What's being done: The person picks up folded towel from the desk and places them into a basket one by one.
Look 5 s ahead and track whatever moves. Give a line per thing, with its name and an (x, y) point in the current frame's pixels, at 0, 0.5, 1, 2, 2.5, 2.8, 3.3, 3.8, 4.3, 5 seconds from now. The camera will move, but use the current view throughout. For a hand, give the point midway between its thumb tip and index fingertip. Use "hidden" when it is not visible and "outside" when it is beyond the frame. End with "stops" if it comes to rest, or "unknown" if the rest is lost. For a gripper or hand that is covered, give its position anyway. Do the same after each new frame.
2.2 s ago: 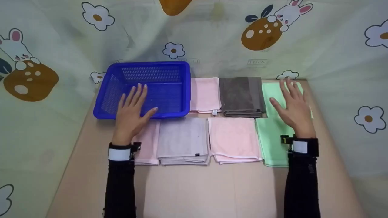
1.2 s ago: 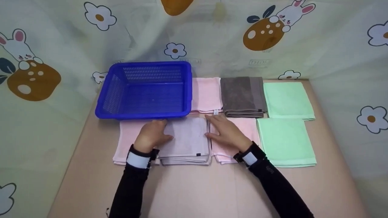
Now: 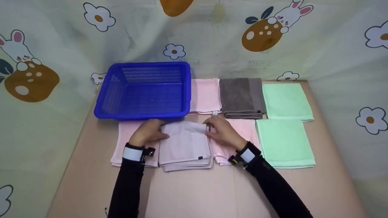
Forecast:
light gray folded towel: (186, 144) (185, 150) (182, 138) (165, 86) (166, 86) (164, 86) (160, 91) stops
left hand: (166, 135) (162, 142) (161, 130) (145, 81) (148, 80) (147, 81) (145, 89) (150, 100) stops
right hand: (202, 130) (204, 134) (206, 128) (187, 73) (183, 73) (181, 75) (172, 81) (173, 88) (173, 91) (172, 85)

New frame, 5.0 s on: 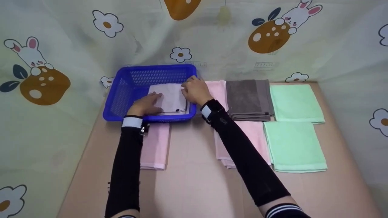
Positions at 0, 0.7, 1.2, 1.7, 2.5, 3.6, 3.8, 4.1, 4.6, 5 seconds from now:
pink folded towel: (153, 146) (153, 146) (147, 146) (155, 148) (189, 150) stops
left hand: (159, 103) (152, 127) (133, 136) (139, 140) (172, 149) (173, 150) (173, 150) (173, 150) (174, 150) (175, 147)
right hand: (180, 90) (187, 90) (189, 91) unknown

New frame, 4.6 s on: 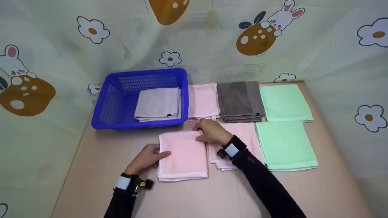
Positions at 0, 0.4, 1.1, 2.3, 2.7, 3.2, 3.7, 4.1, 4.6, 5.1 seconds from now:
pink folded towel: (182, 156) (182, 155) (183, 155) (181, 153) (175, 145) (164, 117) (159, 98) (161, 99) (161, 103) (161, 103)
left hand: (167, 155) (168, 153) (164, 156) (160, 156) (153, 149) (138, 122) (138, 101) (143, 103) (149, 109) (152, 111)
right hand: (193, 137) (193, 137) (194, 137) (198, 137) (194, 132) (182, 98) (174, 78) (171, 87) (172, 101) (172, 106)

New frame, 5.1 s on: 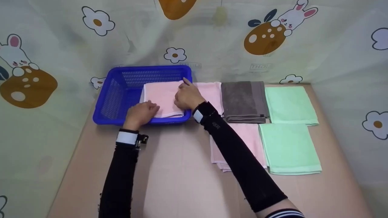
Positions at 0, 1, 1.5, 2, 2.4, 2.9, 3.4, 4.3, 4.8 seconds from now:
pink folded towel: (247, 140) (247, 140) (247, 140) (247, 140) (237, 147) (235, 147) (217, 150) (199, 152) (198, 152)
left hand: (155, 107) (154, 106) (156, 105) (170, 111) (175, 113) (174, 113) (174, 113) (175, 114) (174, 123)
right hand: (175, 103) (173, 95) (183, 97) (217, 116) (242, 127) (241, 130) (225, 135) (207, 136) (208, 135)

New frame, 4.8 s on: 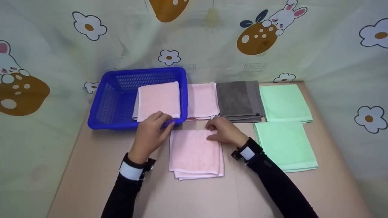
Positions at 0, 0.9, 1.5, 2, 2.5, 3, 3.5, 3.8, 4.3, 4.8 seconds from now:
left hand: (170, 125) (172, 145) (172, 143) (171, 141) (176, 141) stops
right hand: (205, 136) (210, 139) (210, 139) (211, 139) (212, 140) (211, 139) (212, 140) (212, 139) (213, 139) (213, 136)

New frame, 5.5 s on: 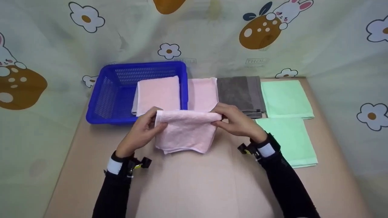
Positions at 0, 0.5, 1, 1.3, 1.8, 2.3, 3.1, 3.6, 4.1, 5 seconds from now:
pink folded towel: (187, 130) (171, 110) (162, 98) (159, 94) stops
pink folded towel with tag: (202, 95) (202, 95) (202, 95) (202, 95) (202, 95) (202, 95) (202, 95) (202, 95) (199, 95) (201, 126)
left hand: (164, 122) (148, 105) (140, 95) (136, 91) (140, 93) (148, 98) (152, 106) (155, 106) stops
right hand: (209, 123) (195, 96) (184, 81) (178, 80) (174, 81) (171, 93) (170, 94) (186, 87) (194, 102) (196, 132)

